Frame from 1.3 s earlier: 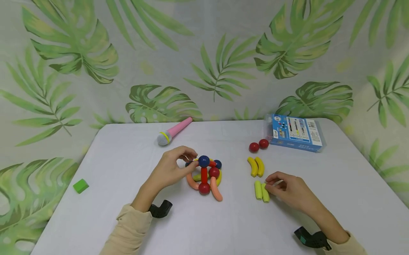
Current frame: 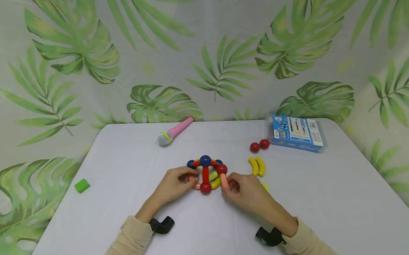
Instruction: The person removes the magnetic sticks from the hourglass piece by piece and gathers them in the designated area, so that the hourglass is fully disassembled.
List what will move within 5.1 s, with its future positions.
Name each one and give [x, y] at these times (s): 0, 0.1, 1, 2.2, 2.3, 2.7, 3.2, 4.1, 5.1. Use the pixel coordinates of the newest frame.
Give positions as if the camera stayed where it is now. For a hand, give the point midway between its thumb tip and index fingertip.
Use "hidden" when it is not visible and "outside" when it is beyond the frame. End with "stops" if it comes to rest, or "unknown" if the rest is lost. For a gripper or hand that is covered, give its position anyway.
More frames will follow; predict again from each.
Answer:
magnetic hourglass structure with ring base: [205, 174] [206, 174] [206, 173] [209, 168] stops
curved pink magnetic stick: [224, 183] [228, 182] [229, 190] [216, 201] [217, 200] [241, 173] [273, 164] [267, 167] [268, 167]
red magnetic ball: [222, 169] [224, 168] [219, 177] [200, 197] [200, 197] [195, 196] [195, 196] [196, 199] [204, 204]
lime green magnetic stick: [213, 176] [215, 176] [214, 183] [207, 188] [209, 188] [206, 187] [206, 188] [207, 189] [210, 194]
blue magnetic ball: [205, 161] [205, 161] [207, 160] [209, 155] stops
red magnetic stick: [205, 175] [206, 175] [209, 174] [212, 169] [214, 167] stops
red magnetic stick: [213, 163] [214, 163] [215, 162] [217, 157] stops
left hand: [202, 177] [201, 178] [209, 185] [203, 197] [203, 197] [199, 196] [201, 197] stops
right hand: [227, 188] [230, 186] [230, 195] [219, 203] [221, 203] [246, 179] [274, 163] [266, 164] [213, 196]

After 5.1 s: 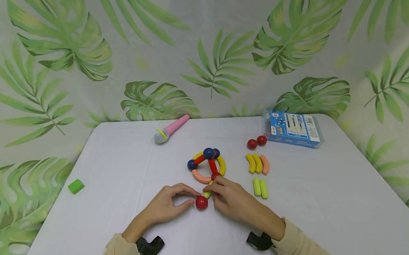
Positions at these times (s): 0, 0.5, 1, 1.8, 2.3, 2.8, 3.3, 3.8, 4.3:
red magnetic ball: [201, 203] [217, 210] [227, 199] [220, 195] [260, 151] [272, 144] [270, 145] [281, 153] [281, 153]
lime green magnetic stick: [208, 193] [207, 192] [209, 193] [204, 201] [204, 202] [203, 202] [204, 201] [204, 201] [210, 200]
left hand: [199, 196] [195, 185] [194, 185] [203, 200] stops
right hand: [210, 195] [212, 210] [221, 201] [218, 199] [261, 154] [275, 145] [270, 150] [215, 199] [220, 198]

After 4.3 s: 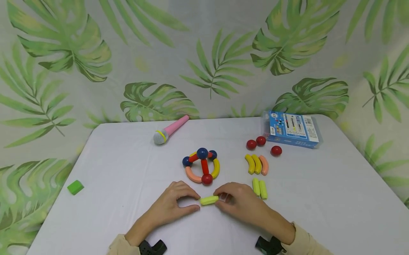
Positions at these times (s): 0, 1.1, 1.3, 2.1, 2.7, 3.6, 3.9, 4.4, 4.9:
magnetic hourglass structure with ring base: [201, 166] [201, 166] [201, 166] [201, 166] [201, 166] [201, 166] [201, 166] [207, 178] [208, 182]
red magnetic ball: [276, 151] [276, 151] [276, 151] [274, 146] [265, 145] stops
lime green magnetic stick: [209, 200] [269, 190] stops
blue magnetic ball: [202, 153] [202, 153] [202, 153] [202, 153] [202, 153] [202, 153] [202, 153] [210, 165] [210, 169]
red magnetic stick: [194, 158] [194, 158] [194, 158] [194, 158] [194, 158] [194, 158] [194, 158] [199, 169] [200, 172]
red magnetic stick: [204, 166] [204, 166] [204, 166] [204, 166] [204, 166] [204, 166] [204, 166] [212, 181] [213, 185]
left hand: [203, 202] [201, 199] [201, 199] [201, 199] [201, 198] [200, 197] [192, 171] [204, 170] [205, 173]
right hand: [219, 199] [271, 182] [274, 179] [277, 147] [276, 145] [269, 145] [252, 144] [209, 165] [211, 170]

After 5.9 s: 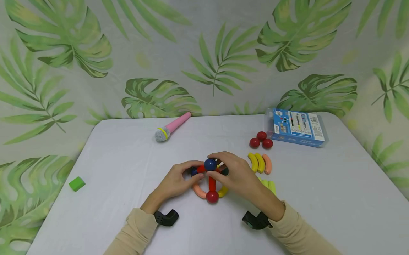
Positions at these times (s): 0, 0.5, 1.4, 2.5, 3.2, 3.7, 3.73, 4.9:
blue magnetic ball: [210, 165] [232, 144] [280, 141] [276, 145] [285, 148] stops
red magnetic stick: [201, 169] [201, 168] [202, 167] [201, 168] [205, 170] [206, 172] [206, 172] [281, 179]
red magnetic stick: [212, 153] [212, 153] [212, 153] [212, 153] [217, 173] hidden hidden [216, 177]
right hand: [211, 166] [234, 145] [281, 142] [281, 136] [222, 162] [211, 172] [211, 171] [281, 171]

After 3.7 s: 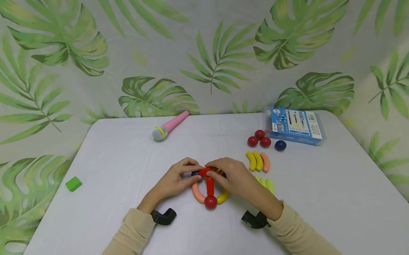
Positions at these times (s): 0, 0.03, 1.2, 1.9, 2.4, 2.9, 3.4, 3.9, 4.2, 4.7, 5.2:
blue magnetic ball: [280, 145] [280, 145] [280, 145] [280, 145] [280, 145] [284, 145] [273, 140] stops
red magnetic stick: [204, 171] [205, 171] [278, 177] [277, 187] [275, 190] stops
right hand: [209, 171] [209, 170] [279, 169] [276, 181] [286, 168] [287, 147] [280, 141] [279, 142] [279, 143] [238, 167] [209, 185]

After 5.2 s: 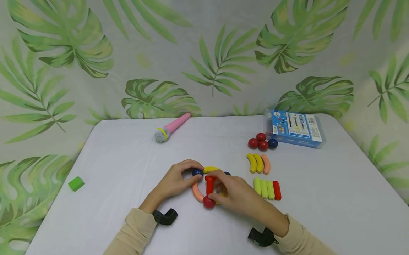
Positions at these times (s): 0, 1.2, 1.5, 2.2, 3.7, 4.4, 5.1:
red magnetic stick: [210, 186] [271, 178] [287, 187] [280, 188] [275, 187] stops
red magnetic stick: [214, 178] [214, 178] [214, 178] [214, 178] [216, 181] [224, 173] [226, 170]
right hand: [211, 186] [272, 179] [286, 184] [277, 189] [223, 183] [227, 177] [230, 174]

